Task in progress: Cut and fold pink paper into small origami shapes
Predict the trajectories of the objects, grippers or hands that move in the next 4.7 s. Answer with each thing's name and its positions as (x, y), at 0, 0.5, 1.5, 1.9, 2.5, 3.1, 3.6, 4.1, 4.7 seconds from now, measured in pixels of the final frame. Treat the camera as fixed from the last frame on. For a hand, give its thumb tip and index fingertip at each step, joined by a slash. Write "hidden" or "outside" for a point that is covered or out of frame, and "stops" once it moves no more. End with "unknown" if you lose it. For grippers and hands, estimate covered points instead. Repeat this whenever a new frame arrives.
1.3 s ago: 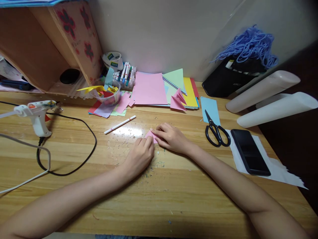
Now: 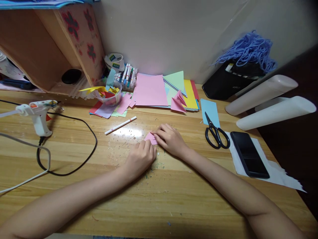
small folded pink paper: (151, 138) (153, 137) (153, 136) (153, 134) (152, 135) (152, 132) stops
left hand: (154, 148)/(149, 150) (149, 138)/(147, 135) (150, 140)/(149, 142) (150, 137)/(147, 139) (150, 136)/(146, 139) (151, 137)/(148, 138) (149, 134)/(147, 136) stops
right hand: (155, 136)/(152, 134) (152, 141)/(152, 132) (157, 139)/(155, 141) (156, 137)/(157, 137) (157, 135)/(159, 136) (157, 136)/(159, 137) (155, 131)/(157, 133) stops

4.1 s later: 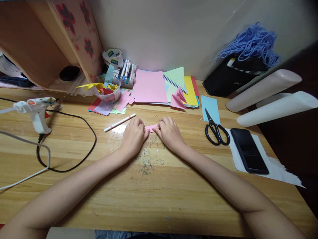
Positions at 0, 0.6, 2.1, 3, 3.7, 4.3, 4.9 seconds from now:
small folded pink paper: (152, 128) (152, 128) (151, 129) (151, 129) (154, 132) (154, 134) (155, 136)
left hand: (148, 129)/(145, 132) (148, 129)/(145, 133) (141, 133)/(147, 130) (144, 130)/(147, 130) (152, 131)/(154, 131) (155, 134)/(157, 134) (154, 134)/(153, 137)
right hand: (153, 128)/(157, 128) (153, 127)/(158, 129) (161, 133)/(160, 135) (160, 133)/(158, 136) (158, 131)/(155, 131) (158, 133)/(155, 132) (158, 133)/(156, 134)

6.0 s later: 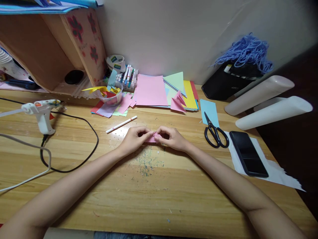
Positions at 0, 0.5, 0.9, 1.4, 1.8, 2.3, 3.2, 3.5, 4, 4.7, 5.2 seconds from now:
small folded pink paper: (154, 138) (154, 139) (154, 138) (154, 138) (157, 136) (157, 138) (157, 136) (159, 133) (160, 132) (156, 135) (155, 136)
left hand: (154, 133)/(154, 138) (154, 135)/(154, 138) (156, 135)/(154, 138) (155, 133)/(152, 137) (155, 136)/(151, 138) (154, 138)/(151, 140) (155, 134)/(151, 139) (158, 141)/(155, 138) (158, 141)/(154, 136) (151, 132)/(150, 137) (152, 132)/(153, 136)
right hand: (156, 138)/(157, 139) (156, 138)/(157, 139) (155, 139)/(155, 139) (155, 136)/(156, 137) (154, 137)/(155, 136) (156, 136)/(158, 139) (155, 135)/(153, 133) (157, 131)/(156, 129) (158, 130)/(159, 129) (155, 134)/(157, 131) (155, 134)/(156, 133)

